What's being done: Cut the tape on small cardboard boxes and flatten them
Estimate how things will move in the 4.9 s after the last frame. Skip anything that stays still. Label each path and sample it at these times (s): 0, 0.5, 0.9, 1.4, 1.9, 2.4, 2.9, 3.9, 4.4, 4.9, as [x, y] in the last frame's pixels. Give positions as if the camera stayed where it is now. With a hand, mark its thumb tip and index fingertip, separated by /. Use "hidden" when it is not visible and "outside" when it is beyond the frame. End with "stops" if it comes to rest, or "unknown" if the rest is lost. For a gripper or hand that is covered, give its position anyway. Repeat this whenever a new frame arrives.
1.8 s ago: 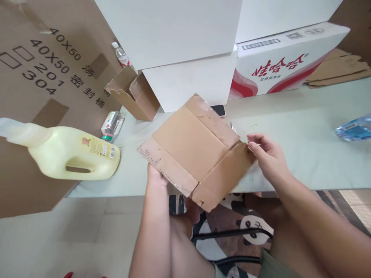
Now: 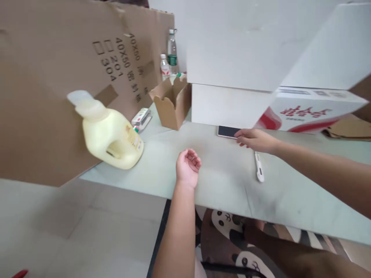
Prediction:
small brown cardboard box: [172, 103] [173, 106] [207, 135] [231, 165] [220, 162] [230, 149] [216, 175] [218, 168] stops
left hand: [188, 151]/[191, 153] [172, 149]/[174, 152] [158, 157]/[162, 155] [214, 143]/[207, 137] [200, 147]/[203, 140] [212, 156]/[217, 163] [205, 149]/[197, 141] [202, 151]/[201, 147] stops
right hand: [238, 140]/[235, 139] [176, 126]/[175, 117] [227, 146]/[225, 136] [270, 176]/[265, 165] [279, 171]/[266, 159] [264, 189]/[256, 162] [258, 190]/[245, 181] [263, 174]/[256, 170] [265, 174]/[262, 167] [265, 173]/[259, 169]

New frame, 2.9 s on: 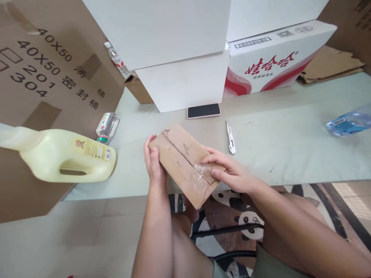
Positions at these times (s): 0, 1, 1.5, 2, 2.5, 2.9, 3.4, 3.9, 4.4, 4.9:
small brown cardboard box: [187, 164] [193, 154] stops
white utility knife: [230, 137] [223, 142] [223, 139] [221, 139] [222, 141] [221, 141] [217, 140] [217, 140] [217, 140] [224, 140]
left hand: [156, 146]/[152, 138] [159, 146]/[159, 142] stops
right hand: [210, 172]/[200, 166] [230, 150]/[224, 147] [228, 149]/[226, 143] [227, 149]/[223, 146] [225, 153]/[220, 145] [225, 153]/[219, 146] [224, 151]/[217, 148] [224, 152]/[217, 149] [224, 152]/[216, 150] [226, 152]/[221, 144]

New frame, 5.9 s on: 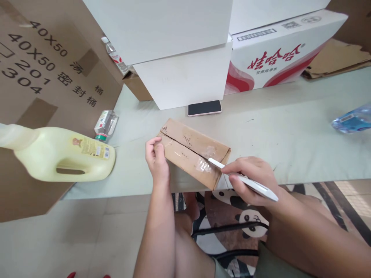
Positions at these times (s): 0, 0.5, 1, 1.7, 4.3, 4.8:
small brown cardboard box: [194, 154] [194, 155] [192, 151] [189, 145] hidden [232, 193]
white utility knife: [241, 178] [296, 172] [233, 130] stops
right hand: [232, 173]/[226, 178] [287, 161]/[274, 168] [222, 157]/[219, 145] [214, 159]/[221, 132] unknown

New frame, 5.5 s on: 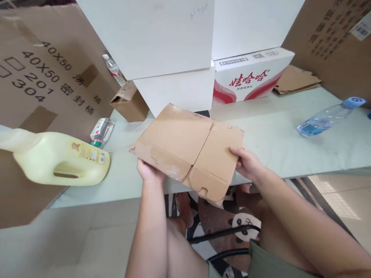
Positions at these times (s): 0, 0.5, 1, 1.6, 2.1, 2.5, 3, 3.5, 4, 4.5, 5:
small brown cardboard box: [188, 152] [229, 122] [289, 77] stops
small brown cardboard box: [129, 102] [129, 102] [129, 102] [129, 102] [129, 103] [182, 149] [201, 155] [196, 152] [180, 135] [204, 141] [193, 156]
left hand: [146, 147]/[152, 144] [164, 144]/[166, 148] [169, 140]/[169, 146] [136, 155]/[134, 167] [133, 156]/[130, 168] [128, 158]/[127, 155] [171, 143]/[168, 137] [164, 143]/[167, 136] [163, 144]/[167, 144] [192, 153]/[190, 159] [169, 144]/[161, 137]

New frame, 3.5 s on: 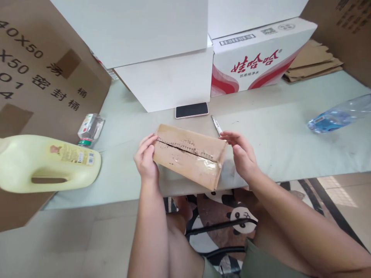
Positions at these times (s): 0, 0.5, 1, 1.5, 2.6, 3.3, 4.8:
small brown cardboard box: [189, 156] [171, 135] [198, 142] [185, 160] [189, 162] [189, 162] [191, 165]
white utility knife: [217, 126] [217, 126] [217, 126] [217, 126] [229, 137] [219, 139] [219, 138]
left hand: [152, 146]/[156, 138] [152, 146]/[158, 145] [185, 156]/[184, 162] [157, 149]/[149, 138] [156, 148]/[150, 139] stops
right hand: [230, 146]/[220, 136] [206, 168]/[196, 145] [219, 153]/[213, 146] [219, 156]/[205, 153] [215, 150]/[215, 150] [213, 153]/[214, 154] [212, 155]/[212, 154]

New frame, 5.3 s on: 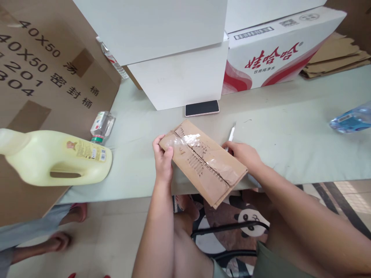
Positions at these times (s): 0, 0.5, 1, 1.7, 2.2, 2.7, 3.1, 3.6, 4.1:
white utility knife: [231, 136] [231, 135] [231, 135] [230, 135] [230, 135] [229, 135] [239, 129] [220, 153] [206, 157]
right hand: [224, 154]/[223, 152] [224, 154]/[223, 152] [225, 154]/[222, 152] [225, 154]/[223, 153] [224, 154]/[222, 152] [224, 155]/[223, 153] [243, 134]/[240, 131] [240, 156]/[224, 156] [214, 164]/[203, 161]

